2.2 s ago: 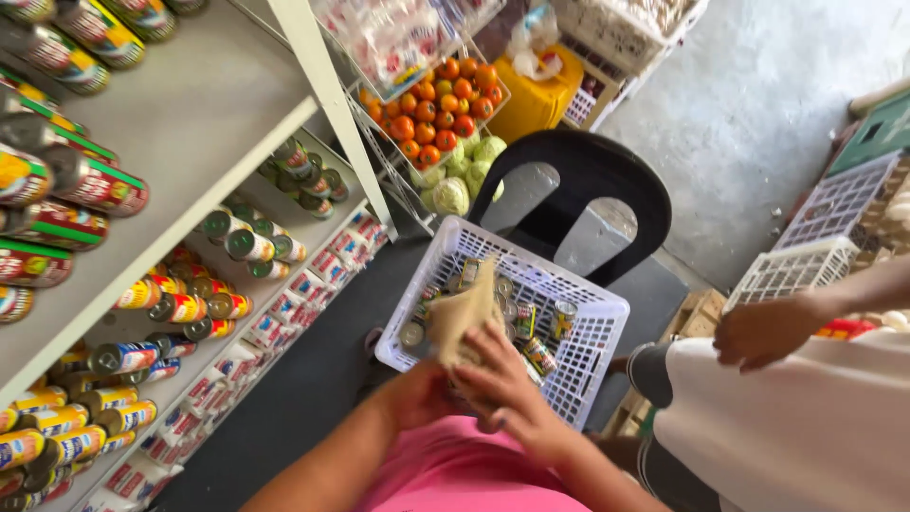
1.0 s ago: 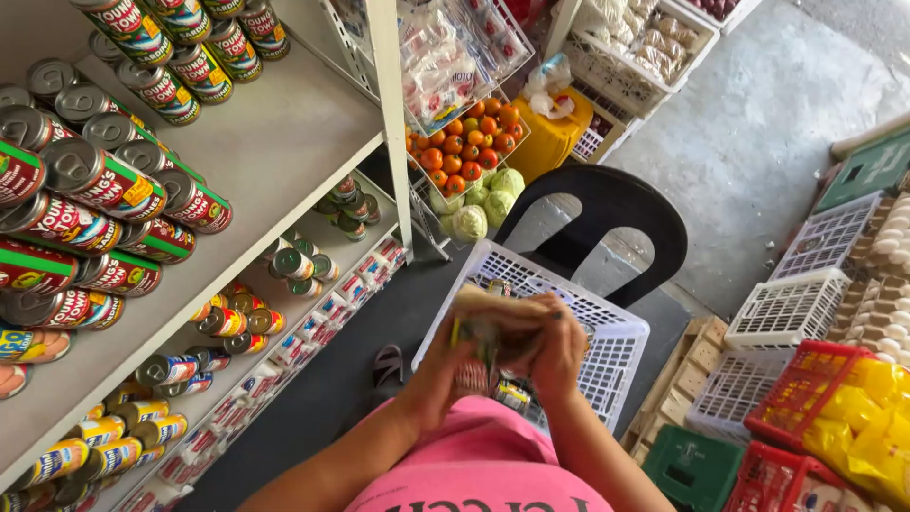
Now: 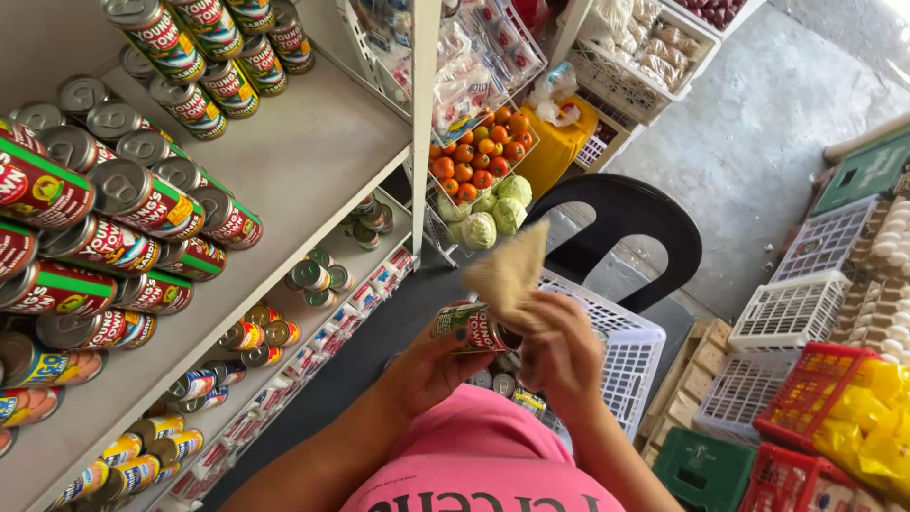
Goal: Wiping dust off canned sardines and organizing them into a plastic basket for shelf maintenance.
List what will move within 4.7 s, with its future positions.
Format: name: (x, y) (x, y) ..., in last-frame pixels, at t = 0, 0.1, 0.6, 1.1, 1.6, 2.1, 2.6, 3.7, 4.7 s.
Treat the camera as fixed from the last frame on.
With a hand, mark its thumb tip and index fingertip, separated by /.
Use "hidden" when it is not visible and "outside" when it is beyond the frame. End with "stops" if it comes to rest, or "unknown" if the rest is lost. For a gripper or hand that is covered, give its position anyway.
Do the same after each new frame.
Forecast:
tan cloth: (512, 273) (481, 275) (499, 301) (500, 316) (482, 331) (465, 344) (476, 360) (481, 275) (462, 258)
Young's Town sardine can: (472, 329) (478, 332) (487, 376) (467, 374) (455, 395) (451, 400) (439, 376) (449, 328) (448, 346)
left hand: (470, 331)/(469, 303) (469, 333)/(478, 313) (462, 364)/(499, 362) (456, 368)/(489, 332) (467, 379)/(485, 354) (446, 422)/(462, 369) (461, 398)/(455, 344) (446, 320)/(437, 281) (437, 300)/(459, 289)
right hand: (531, 337)/(527, 301) (493, 348)/(501, 295) (482, 394)/(519, 341) (478, 391)/(525, 362) (474, 403)/(507, 380) (473, 407)/(472, 366) (474, 404)/(479, 372) (488, 346)/(477, 283) (477, 309)/(467, 258)

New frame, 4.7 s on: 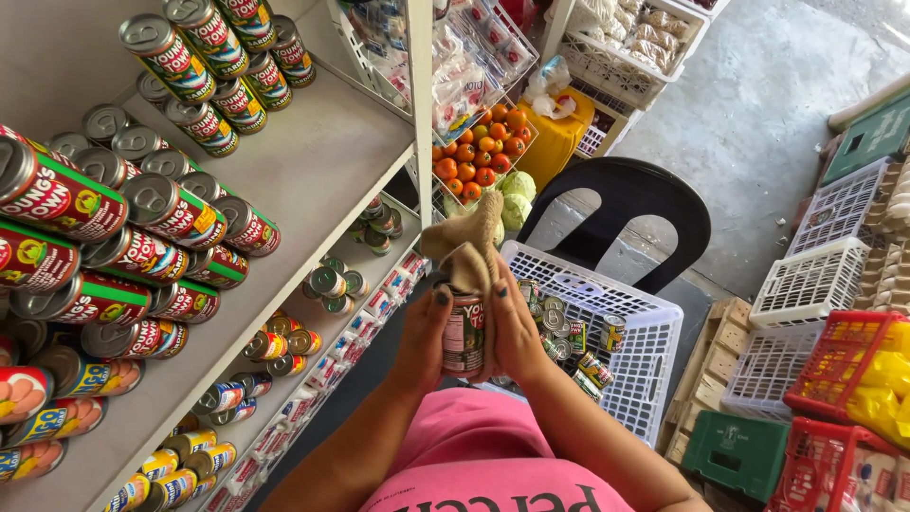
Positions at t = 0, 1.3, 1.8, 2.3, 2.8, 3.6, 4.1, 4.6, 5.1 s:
tan cloth: (469, 245) (441, 269) (483, 289) (449, 366) (443, 265) (373, 220) (382, 204) stops
Young's Town sardine can: (464, 333) (443, 348) (426, 299) (440, 294) (369, 214) (338, 95) (342, 76) (342, 78) (324, 69)
left hand: (449, 289)/(469, 278) (434, 291)/(454, 287) (468, 339)/(439, 276) (471, 355)/(456, 273) (397, 234)/(349, 198) (354, 125)/(316, 102) (356, 115)/(319, 98) (364, 139)/(324, 113) (361, 140)/(320, 116)
right hand: (489, 291)/(474, 245) (452, 299)/(459, 303) (511, 281)/(485, 274) (467, 279)/(447, 274) (467, 244)/(455, 259) (349, 157)/(360, 109) (350, 152)/(361, 87) stops

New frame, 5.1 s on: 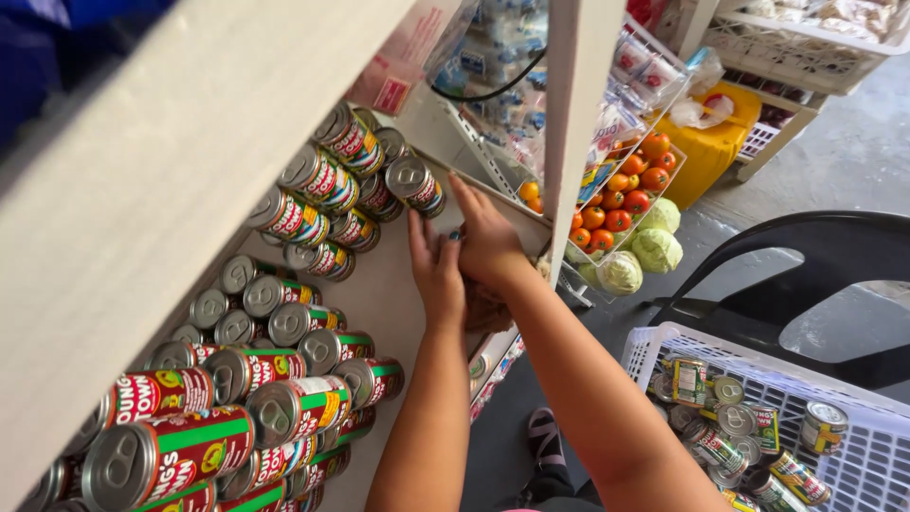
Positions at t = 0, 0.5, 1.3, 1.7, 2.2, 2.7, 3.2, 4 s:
tan cloth: (491, 306) (490, 308) (803, 386) (717, 346) (780, 413) (738, 469) (687, 459) (667, 504)
Young's Town sardine can: (718, 449) (718, 449) (718, 449) (727, 438) (742, 418) (695, 475) (659, 470) (632, 462)
left hand: (457, 234)/(409, 208) (450, 232)/(394, 204) (664, 454)/(655, 421) (736, 464)/(721, 421) (749, 449)/(748, 402) (751, 498)/(702, 435) (687, 489)/(650, 437) outside/(667, 458)
right hand: (445, 242)/(452, 176) (447, 240)/(435, 193) (794, 426)/(790, 361) (723, 371)/(719, 341) (785, 445)/(784, 401) (739, 508)/(733, 446) (683, 489)/(691, 442) outside/(679, 500)

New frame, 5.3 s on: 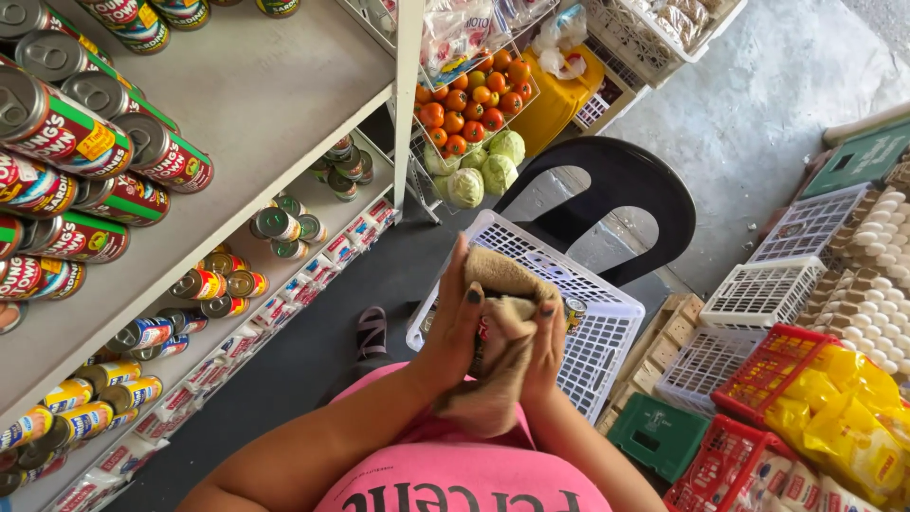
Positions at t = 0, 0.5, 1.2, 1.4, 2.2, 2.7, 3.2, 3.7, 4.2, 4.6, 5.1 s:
tan cloth: (498, 334) (526, 333) (524, 347) (507, 350) (455, 352) (431, 346) (291, 199) (305, 188) (306, 191) (308, 178) (447, 307)
Young's Town sardine can: (482, 330) (503, 311) (463, 301) (438, 285) (420, 276) (316, 178) (240, 77) (225, 37) (243, 31) (261, 9) (261, 9)
left hand: (478, 281)/(464, 231) (528, 331)/(501, 250) (443, 257)/(480, 255) (416, 249)/(446, 267) (392, 254)/(423, 264) (351, 199)/(286, 137) (283, 65)/(193, 31) (268, 34)/outside (260, 73)/(212, 20) (260, 64)/(206, 25) (438, 292)/(438, 279)
right hand: (551, 306)/(521, 292) (545, 294)/(531, 277) (556, 295)/(522, 274) (517, 338)/(502, 333) (458, 366)/(441, 343) (403, 264)/(403, 216) (286, 151)/(289, 83) (266, 98)/(266, 38) (268, 98)/(269, 34) (279, 75)/(281, 32) (437, 323)/(454, 287)

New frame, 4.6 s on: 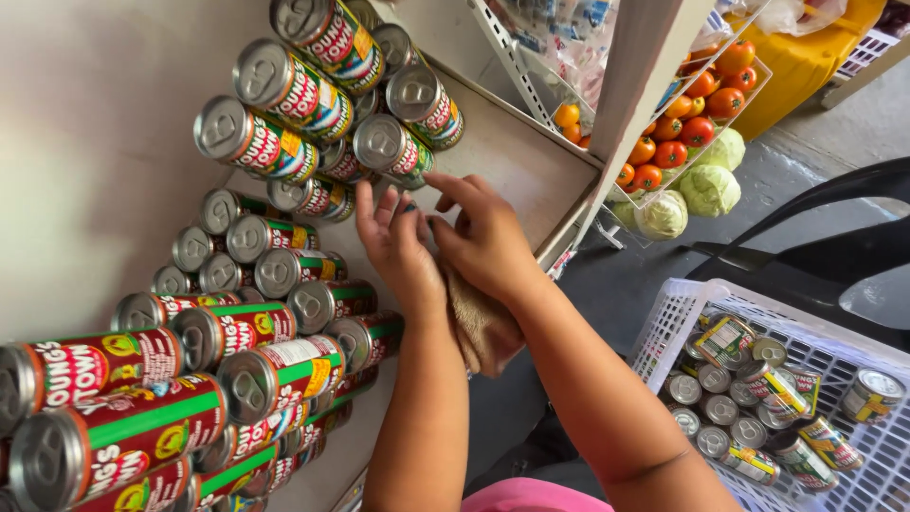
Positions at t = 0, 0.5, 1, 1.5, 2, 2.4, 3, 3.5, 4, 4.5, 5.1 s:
tan cloth: (481, 327) (645, 397) (772, 329) (809, 381) (898, 447) outside outside outside outside outside outside
Young's Town sardine can: (778, 391) (778, 391) (798, 399) (818, 407) outside (908, 504) outside outside outside outside outside
left hand: (415, 213)/(365, 187) (630, 380)/(627, 365) (719, 443)/(723, 419) (781, 420)/(726, 376) outside/(837, 401) (863, 474)/(832, 411) outside/(848, 510) outside outside/(716, 492) outside/(750, 511) outside/(729, 503)
right hand: (435, 229)/(429, 185) (636, 419)/(648, 367) (734, 364)/(758, 324) (797, 417)/(763, 357) outside/(889, 460) outside outside outside outside outside outside/(767, 497)

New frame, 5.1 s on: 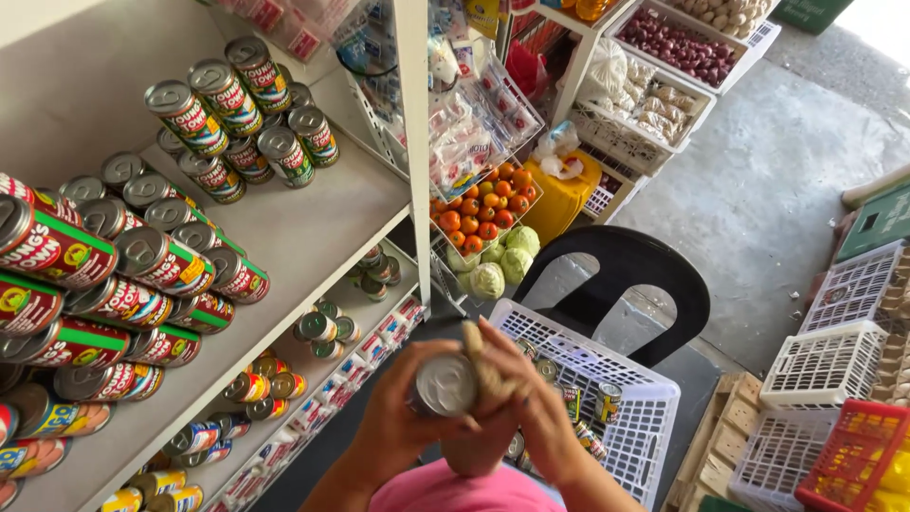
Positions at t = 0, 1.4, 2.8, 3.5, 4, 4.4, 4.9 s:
tan cloth: (488, 398) (447, 398) (408, 247) (374, 284) (555, 396) (537, 330) (542, 371)
Young's Town sardine can: (444, 387) (373, 339) (276, 182) (308, 148) hidden hidden hidden
left hand: (468, 421)/(454, 351) (393, 373)/(369, 307) (255, 215)/(248, 201) (365, 305)/(346, 281) (492, 386)/(491, 359) (532, 445)/(530, 416) (519, 405)/(518, 398)
right hand: (521, 386)/(474, 343) (487, 356)/(462, 358) (290, 218)/(298, 212) (360, 275)/(381, 250) (588, 418)/(580, 383) (514, 354)/(513, 326) (555, 412)/(555, 377)

